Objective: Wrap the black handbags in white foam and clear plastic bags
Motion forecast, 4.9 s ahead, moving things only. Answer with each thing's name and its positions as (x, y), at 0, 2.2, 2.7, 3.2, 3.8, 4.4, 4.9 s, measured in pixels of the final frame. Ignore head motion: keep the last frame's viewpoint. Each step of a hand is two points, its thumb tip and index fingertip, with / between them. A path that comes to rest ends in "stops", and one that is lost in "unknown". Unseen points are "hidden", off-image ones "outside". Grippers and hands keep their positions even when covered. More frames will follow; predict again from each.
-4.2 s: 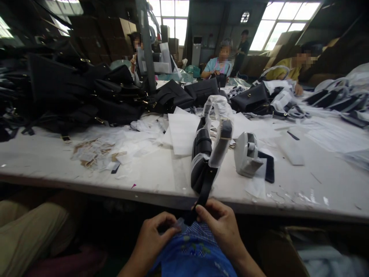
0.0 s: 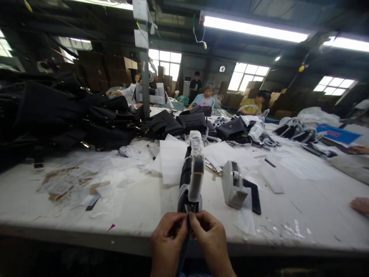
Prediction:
clear plastic strap sleeve: (185, 235) hidden hidden (189, 221) (186, 225) (188, 226) (187, 233)
piece of clear tape: hidden hidden (240, 192) (227, 209) (188, 214) (193, 221) (193, 222)
right hand: (189, 213)/(189, 225) (242, 180)/(238, 186) (245, 191)/(240, 195) (230, 208)/(226, 213) (185, 213)/(191, 232) (194, 220)/(195, 231) (190, 220)/(185, 227)

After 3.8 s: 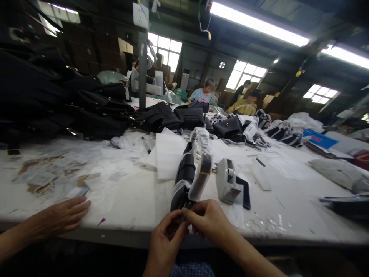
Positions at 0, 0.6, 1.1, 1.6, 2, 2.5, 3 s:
black handbag with wrapped handle: (190, 175) (190, 178) (188, 180) (189, 180) stops
clear plastic strap sleeve: (182, 222) (184, 223) (183, 229) (183, 240) (182, 236) (183, 244) (184, 232)
piece of clear tape: (184, 211) (190, 218) (189, 218) (190, 220) (191, 224) (186, 219) hidden
left hand: (187, 222)/(185, 213) (187, 224)/(178, 209) (191, 224)/(188, 229) (195, 227)/(194, 230) (192, 226)/(180, 232) (192, 226)/(182, 234) (191, 228)/(187, 223)
right hand: (182, 209)/(187, 228) (192, 217)/(191, 227) (187, 216)/(181, 223) (186, 217)/(183, 223) (193, 221)/(187, 217) (185, 214)/(179, 222) (210, 204)/(204, 194)

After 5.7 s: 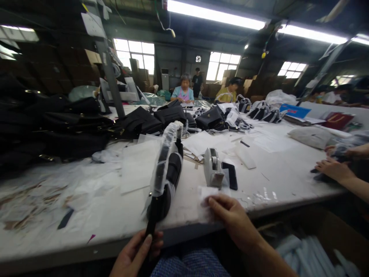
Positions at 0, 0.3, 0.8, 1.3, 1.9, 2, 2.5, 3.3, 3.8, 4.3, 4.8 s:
black handbag with wrapped handle: (166, 177) (164, 177) (161, 175) (160, 173) (159, 172) (160, 172) (161, 171) (165, 171) (163, 171) (159, 172) (157, 173)
clear plastic strap sleeve: (207, 204) (159, 246) outside outside outside outside outside (142, 236) (143, 233) (141, 228) (141, 224)
left hand: (152, 237)/(156, 232) (154, 257)/(156, 233) (155, 276)/(156, 249) outside outside outside outside (145, 212)/(148, 209) (143, 208)/(147, 205) (143, 216)/(146, 211) (141, 229)/(148, 211)
right hand: (208, 200)/(201, 200) (160, 248)/(153, 245) (143, 235)/(142, 246) (129, 251)/(133, 247) (130, 252)/(132, 248) (131, 251)/(132, 248) (131, 251)/(132, 248) (153, 221)/(151, 214) (149, 209)/(149, 215) (148, 204)/(153, 223) (147, 205)/(147, 221)

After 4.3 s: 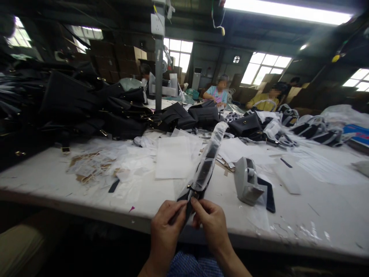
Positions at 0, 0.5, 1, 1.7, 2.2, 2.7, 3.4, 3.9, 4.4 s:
black handbag with wrapped handle: (203, 169) (204, 170) (205, 169) (204, 174) hidden hidden (207, 167) (204, 165) (211, 170)
clear plastic strap sleeve: (184, 218) (186, 214) (179, 225) (187, 216) hidden hidden (188, 211) (183, 213) (189, 221)
piece of clear tape: hidden hidden hidden hidden hidden (256, 198) (191, 203) (189, 201) (197, 213)
left hand: (187, 207)/(188, 203) (186, 218)/(196, 204) (175, 214)/(178, 207) (193, 213)/(186, 206) unknown
right hand: (191, 197)/(192, 216) (194, 198)/(189, 213) (193, 200)/(198, 223) (257, 185)/(254, 181) (262, 180)/(258, 181) (255, 198)/(253, 200) (191, 201)/(193, 215) (188, 199)/(193, 214) (198, 209)/(192, 211)

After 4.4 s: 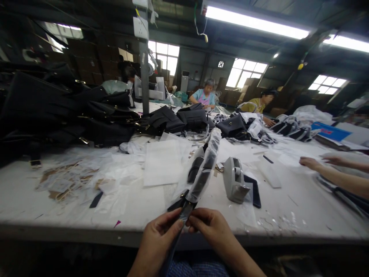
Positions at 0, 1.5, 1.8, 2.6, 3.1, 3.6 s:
black handbag with wrapped handle: (199, 173) (193, 175) (193, 175) (194, 174) (191, 179) (205, 189)
clear plastic strap sleeve: (179, 229) (172, 248) (173, 252) (175, 254) (177, 230) (211, 235)
left hand: (185, 220)/(184, 208) (187, 221)/(179, 220) (187, 223)/(182, 220) (186, 220)/(177, 219) (179, 216)/(180, 216) (185, 208)/(188, 204)
right hand: (187, 216)/(182, 218) (185, 220)/(179, 223) (190, 217)/(182, 216) (183, 210)/(179, 217) (208, 189)/(208, 174) (210, 118)/(204, 128)

